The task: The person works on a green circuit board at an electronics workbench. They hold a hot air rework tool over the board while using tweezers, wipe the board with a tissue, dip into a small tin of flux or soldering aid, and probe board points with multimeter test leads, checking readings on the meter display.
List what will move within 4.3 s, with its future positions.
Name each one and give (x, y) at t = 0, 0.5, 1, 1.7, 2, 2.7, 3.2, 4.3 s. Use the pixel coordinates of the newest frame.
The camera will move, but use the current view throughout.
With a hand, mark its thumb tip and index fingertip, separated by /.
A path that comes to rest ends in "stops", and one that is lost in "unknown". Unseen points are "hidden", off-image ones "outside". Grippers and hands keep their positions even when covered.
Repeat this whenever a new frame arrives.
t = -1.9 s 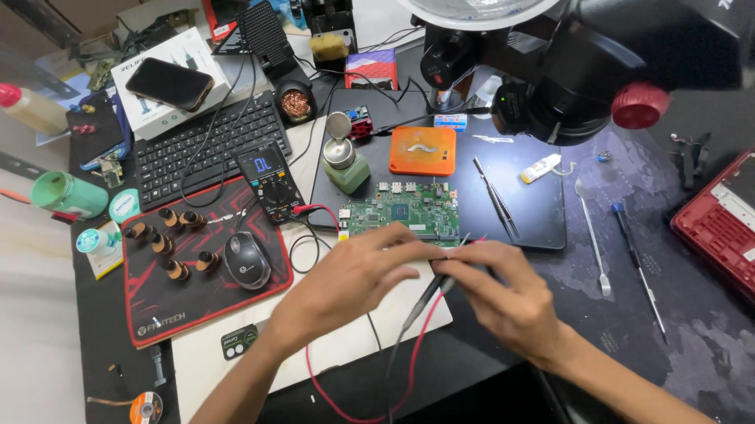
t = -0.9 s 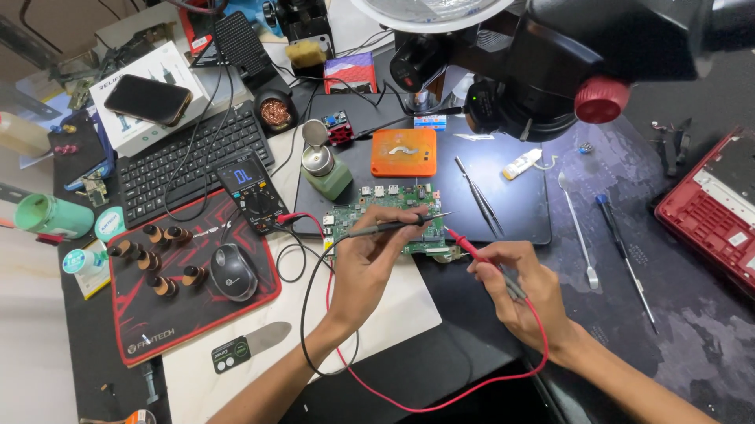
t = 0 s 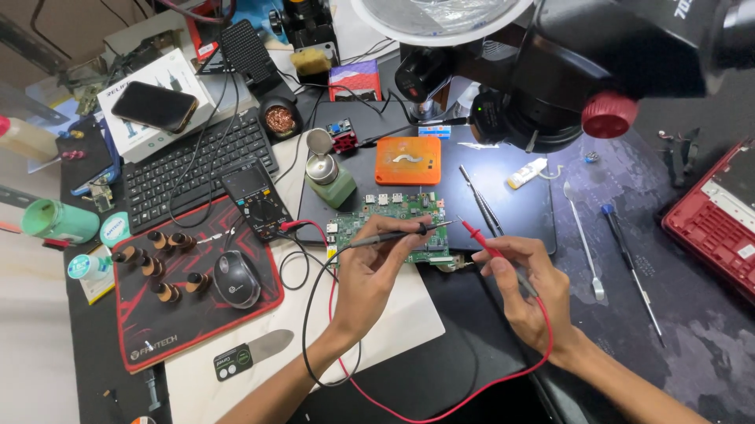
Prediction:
black multimeter probe: (393, 236) (381, 179) (386, 146) (383, 147) (384, 147) (384, 148) (383, 148) (376, 146)
red multimeter probe: (495, 254) (539, 198) (492, 155) (474, 143) stops
left hand: (411, 238)/(417, 229) (393, 177)/(406, 174) (408, 153)/(405, 148) (401, 149)/(399, 147) (402, 150)/(402, 148) (401, 149)/(401, 148) (399, 150)/(399, 149) (394, 146)/(397, 147)
right hand: (496, 259)/(493, 241) (540, 196)/(521, 178) (487, 156)/(478, 158) (457, 152)/(454, 160) (457, 151)/(454, 152) (453, 153)/(452, 156) stops

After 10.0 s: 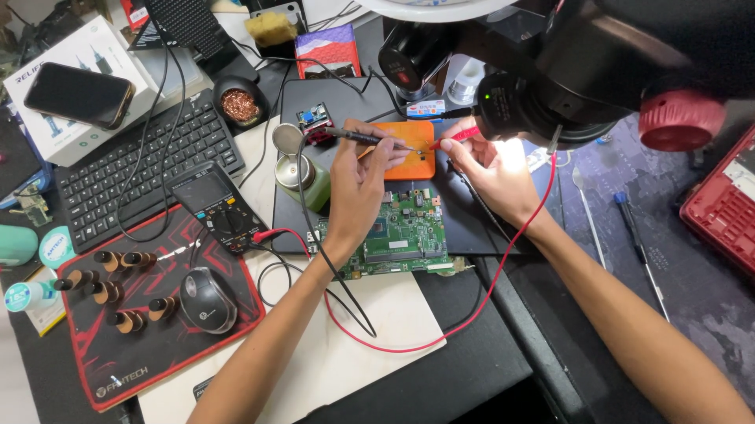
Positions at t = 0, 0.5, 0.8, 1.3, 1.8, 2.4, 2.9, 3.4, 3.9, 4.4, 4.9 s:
black multimeter probe: (368, 139) (370, 140) (363, 138) (395, 146) (400, 150) (402, 151) (404, 151) (386, 141) (361, 135) stops
red multimeter probe: (467, 133) (468, 134) (467, 131) (497, 172) (486, 178) (486, 178) (487, 178) (502, 165) (459, 176) (440, 159) (437, 159)
left hand: (385, 140)/(384, 141) (386, 139)/(384, 142) (383, 140)/(382, 139) (418, 158)/(412, 153) (422, 167)/(417, 161) (425, 168)/(419, 164) (426, 168)/(420, 166) (415, 161)/(411, 159) (385, 137)/(388, 131) (382, 136)/(382, 129) (380, 136)/(381, 129)
right hand: (445, 145)/(444, 145) (445, 145)/(445, 147) (452, 140)/(448, 146) (475, 183)/(473, 179) (463, 193)/(460, 190) (462, 195)/(461, 191) (464, 195)/(462, 190) (473, 182)/(469, 181) (446, 180)/(437, 164) (427, 167)/(424, 154) (427, 167)/(422, 157)

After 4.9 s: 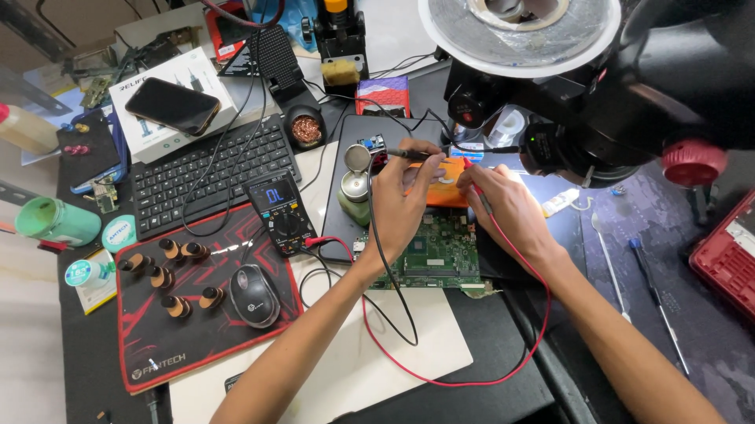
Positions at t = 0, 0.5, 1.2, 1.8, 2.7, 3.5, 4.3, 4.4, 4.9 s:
red multimeter probe: (477, 187) (475, 185) (480, 191) (514, 178) (517, 177) (506, 183) stops
right hand: (467, 194)/(464, 184) (468, 194)/(464, 185) (467, 202)/(465, 187) (497, 175)/(492, 178) (499, 180)/(487, 174) (487, 188)/(483, 188) stops

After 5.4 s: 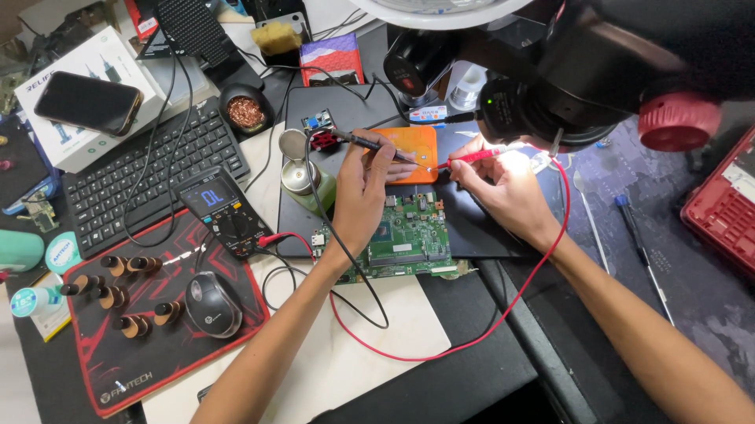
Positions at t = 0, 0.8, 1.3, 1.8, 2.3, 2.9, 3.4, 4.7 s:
black multimeter probe: (379, 147) (377, 147) (376, 146) (372, 146) (371, 148) (387, 195) (440, 350) (295, 240)
red multimeter probe: (477, 155) (477, 157) (475, 157) (476, 155) (487, 158) (544, 268) (489, 335) (483, 202)
left hand: (387, 147)/(395, 145) (386, 147)/(392, 146) (386, 146)/(392, 147) (384, 147)/(390, 145) (380, 148)/(386, 146) (416, 203)/(430, 192) (471, 361)/(480, 335) (324, 233)/(331, 224)
right hand: (456, 165)/(453, 167) (455, 166)/(453, 167) (455, 166)/(452, 169) (454, 166)/(452, 167) (466, 165)/(456, 166) (538, 283)/(543, 271) (473, 353)/(475, 332) (458, 205)/(457, 191)

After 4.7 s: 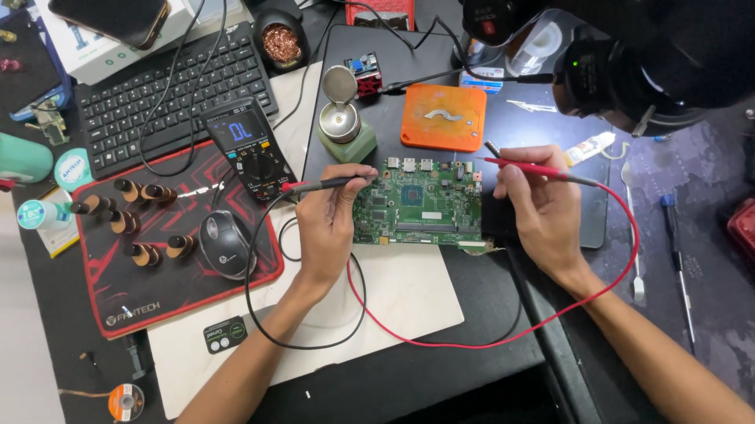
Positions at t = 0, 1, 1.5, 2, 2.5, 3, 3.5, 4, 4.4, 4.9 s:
black multimeter probe: (329, 183) (372, 237) (412, 268) (436, 267) (552, 186) (546, 183) (535, 187) (544, 197) (542, 196) (539, 193)
red multimeter probe: (538, 171) (465, 229) (444, 234) (429, 224) (380, 192) (344, 170) (381, 160) (391, 165) stops
left hand: (361, 180)/(368, 172) (401, 221)/(409, 189) (456, 253)/(470, 216) (462, 267)/(477, 214) (391, 215)/(410, 180) (367, 169)/(365, 157) (397, 166)/(394, 163) (405, 171)/(405, 164) stops
right hand: (509, 171)/(510, 155) (460, 237)/(456, 220) (455, 255)/(461, 233) (462, 262)/(463, 242) (527, 186)/(521, 163) (512, 181)/(507, 158) (504, 185)/(496, 174) (515, 193)/(508, 184) (509, 193)/(506, 182) (506, 192)/(501, 183)

